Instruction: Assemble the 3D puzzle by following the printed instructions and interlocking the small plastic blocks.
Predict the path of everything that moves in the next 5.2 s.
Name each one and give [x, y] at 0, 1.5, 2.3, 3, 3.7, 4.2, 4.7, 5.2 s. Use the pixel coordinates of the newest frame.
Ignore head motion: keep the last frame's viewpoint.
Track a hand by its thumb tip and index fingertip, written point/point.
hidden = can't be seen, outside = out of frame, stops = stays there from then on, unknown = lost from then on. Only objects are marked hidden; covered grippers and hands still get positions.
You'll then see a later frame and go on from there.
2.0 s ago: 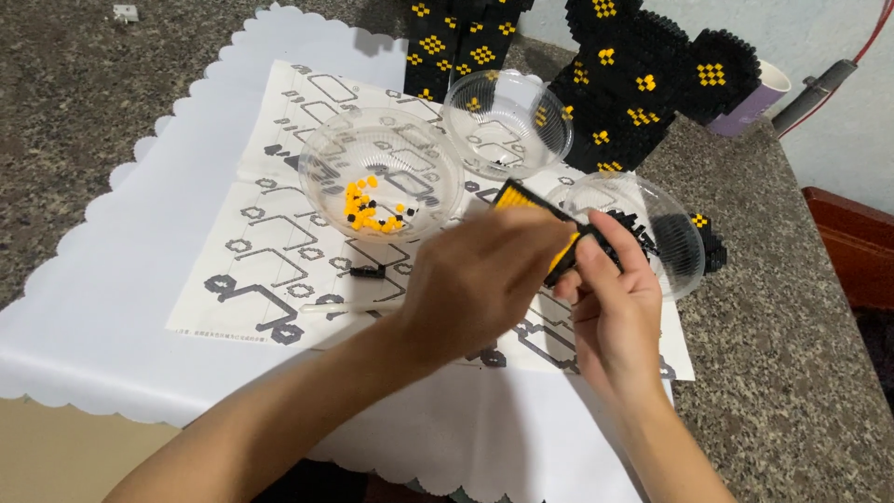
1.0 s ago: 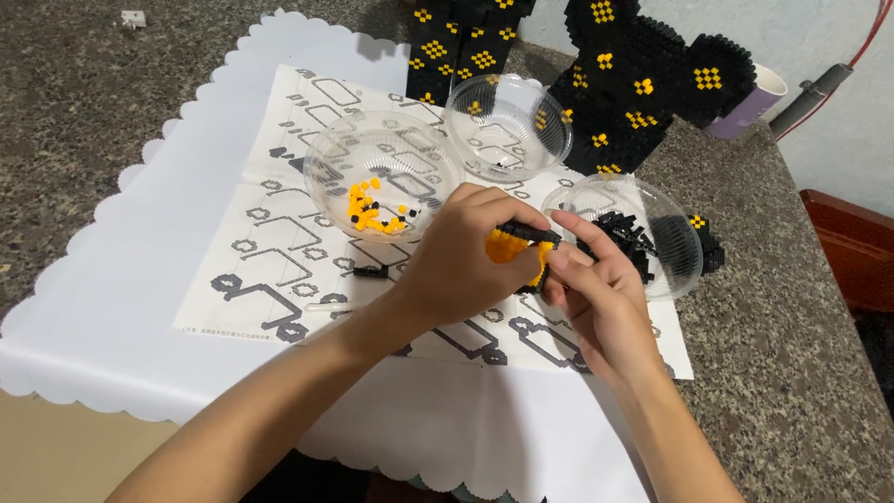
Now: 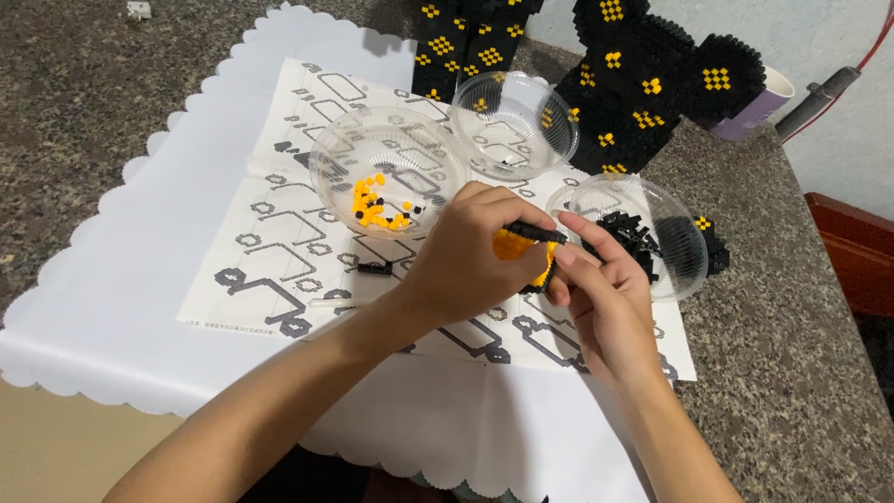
left hand: [547, 241]/[548, 232] [541, 251]/[553, 235] [543, 247]/[549, 235] [545, 248]/[550, 237] [541, 239]/[563, 220] stops
right hand: [561, 253]/[559, 217] [562, 252]/[557, 228] [560, 253]/[553, 228] [560, 253]/[552, 226] [576, 256]/[571, 220] [569, 260]/[574, 217] [574, 256]/[580, 216] [579, 257]/[583, 213]

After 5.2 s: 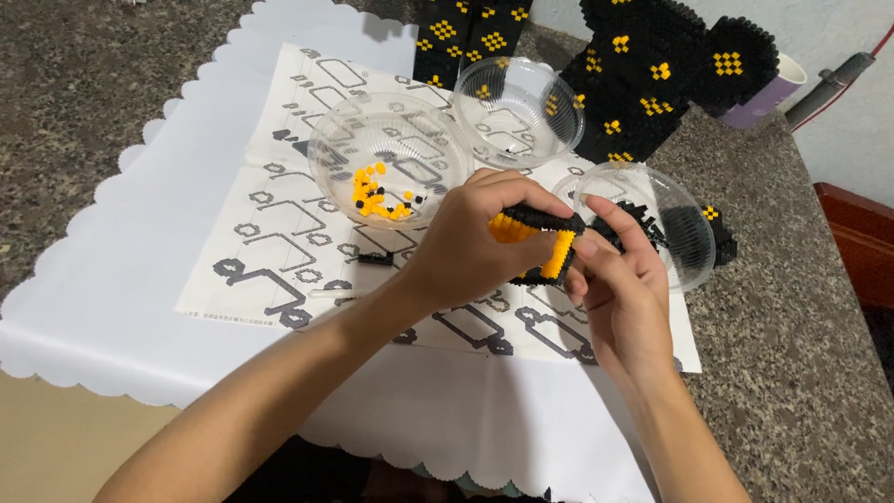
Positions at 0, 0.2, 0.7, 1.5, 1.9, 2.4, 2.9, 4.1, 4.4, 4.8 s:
left hand: [549, 234]/[565, 215] [546, 234]/[563, 214] [548, 235]/[564, 217] [547, 237]/[563, 217] [547, 237]/[565, 221] [555, 238]/[572, 215] [556, 239]/[578, 216] stops

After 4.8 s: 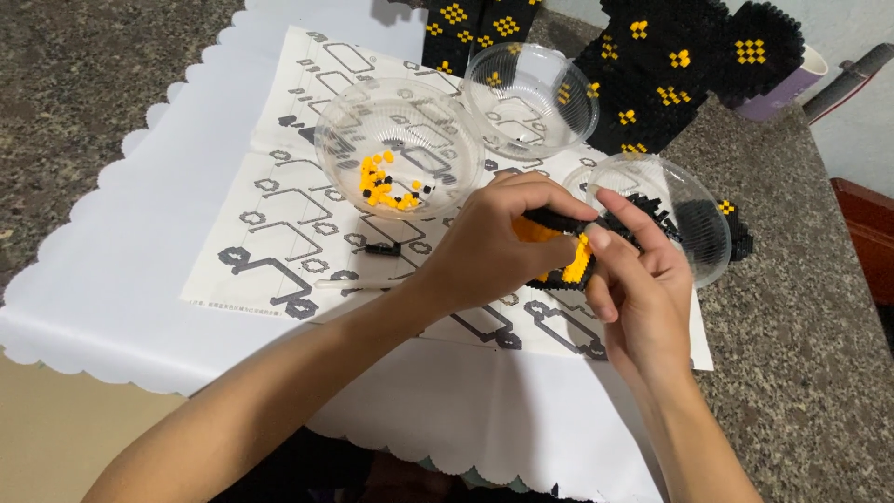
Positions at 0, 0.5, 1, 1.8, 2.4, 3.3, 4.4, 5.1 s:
black and yellow hollow block assembly: [553, 247] [552, 239] [563, 239] [560, 240] [556, 244] [547, 261] [522, 274] [551, 264]
left hand: [566, 237]/[591, 216] [571, 231]/[593, 207] [571, 237]/[594, 212] [563, 229]/[591, 204] [548, 231]/[582, 209] [574, 234]/[583, 230] [548, 267]/[560, 237] [570, 263]/[585, 211]
right hand: [597, 241]/[602, 203] [582, 254]/[613, 189] [584, 252]/[622, 186] [583, 251]/[612, 193] [576, 253]/[600, 196] [582, 264]/[577, 204] [553, 272]/[575, 197] [567, 278]/[579, 206]

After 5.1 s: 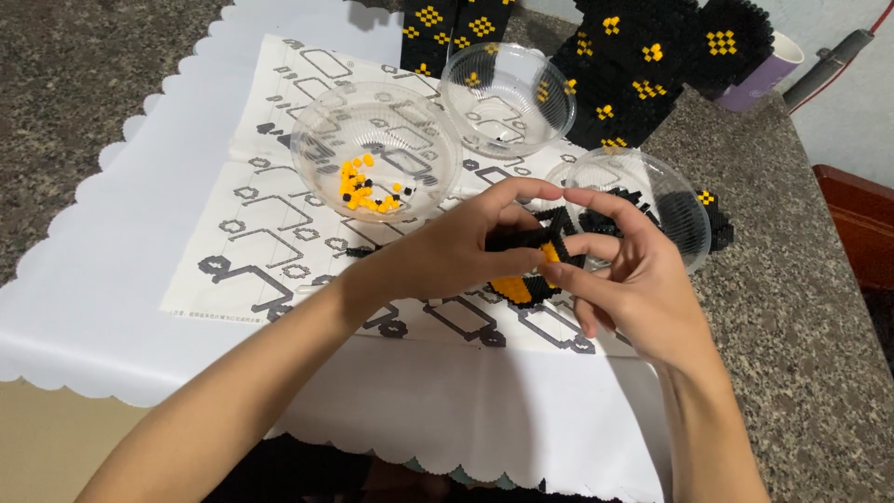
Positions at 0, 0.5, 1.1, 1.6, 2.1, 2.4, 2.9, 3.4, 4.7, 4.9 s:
black and yellow hollow block assembly: [531, 258] [524, 258] [525, 255] [531, 242] [537, 242] [538, 239] [545, 242] [544, 240] [562, 233] [558, 233]
left hand: [546, 257]/[562, 205] [544, 249]/[562, 212] [541, 238]/[564, 212] [538, 218]/[565, 194] [541, 220]/[571, 188] [539, 219]/[575, 186] [546, 222]/[580, 190] [543, 218]/[580, 190] [546, 240]/[577, 185] [542, 242]/[570, 186]
right hand: [547, 272]/[557, 201] [546, 267]/[556, 200] [546, 264]/[562, 200] [547, 250]/[577, 187] [552, 245]/[586, 185] [551, 245]/[593, 184] [555, 240]/[595, 184] [554, 240]/[598, 183] [558, 242]/[622, 191] [558, 243]/[616, 189]

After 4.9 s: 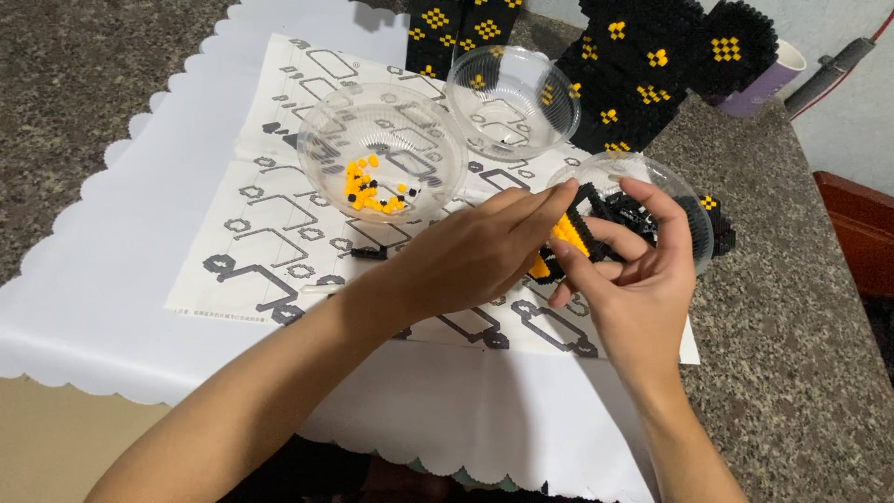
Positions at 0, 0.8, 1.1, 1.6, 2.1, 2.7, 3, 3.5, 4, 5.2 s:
black and yellow hollow block assembly: [562, 236] [558, 241] [557, 241] [549, 243] [548, 246] [533, 249] [527, 250] [522, 253] [521, 251] [529, 251]
left hand: [545, 245]/[575, 189] [533, 228]/[569, 198] [528, 226]/[570, 194] [540, 236]/[564, 190] [533, 238]/[563, 197] [539, 231]/[565, 198] [536, 231]/[559, 205] [535, 235]/[542, 210] [535, 231]/[538, 204] [544, 253]/[551, 212]
right hand: [561, 246]/[621, 193] [566, 242]/[612, 194] [564, 240]/[614, 192] [557, 246]/[603, 193] [556, 252]/[596, 193] [550, 249]/[590, 194] [547, 252]/[586, 193] [546, 265]/[576, 198] [550, 265]/[570, 196] [562, 239]/[577, 196]

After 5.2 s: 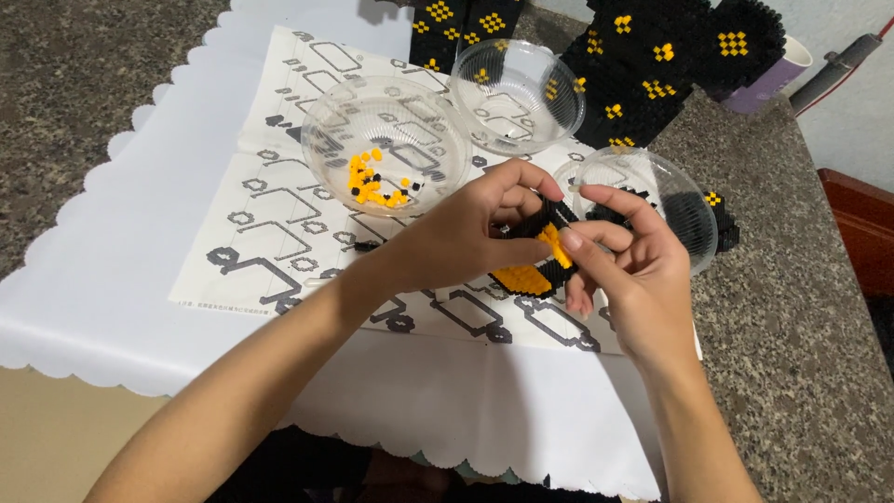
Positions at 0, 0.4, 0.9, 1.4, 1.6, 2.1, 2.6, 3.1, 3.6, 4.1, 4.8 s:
left hand: [549, 251]/[556, 209] [540, 224]/[558, 202] [543, 224]/[567, 216] [546, 223]/[570, 213] [547, 227]/[571, 212] [541, 224]/[569, 208] [551, 261]/[569, 209] [551, 259]/[567, 193] [547, 244]/[569, 198] [534, 240]/[570, 219] [533, 233]/[569, 213]

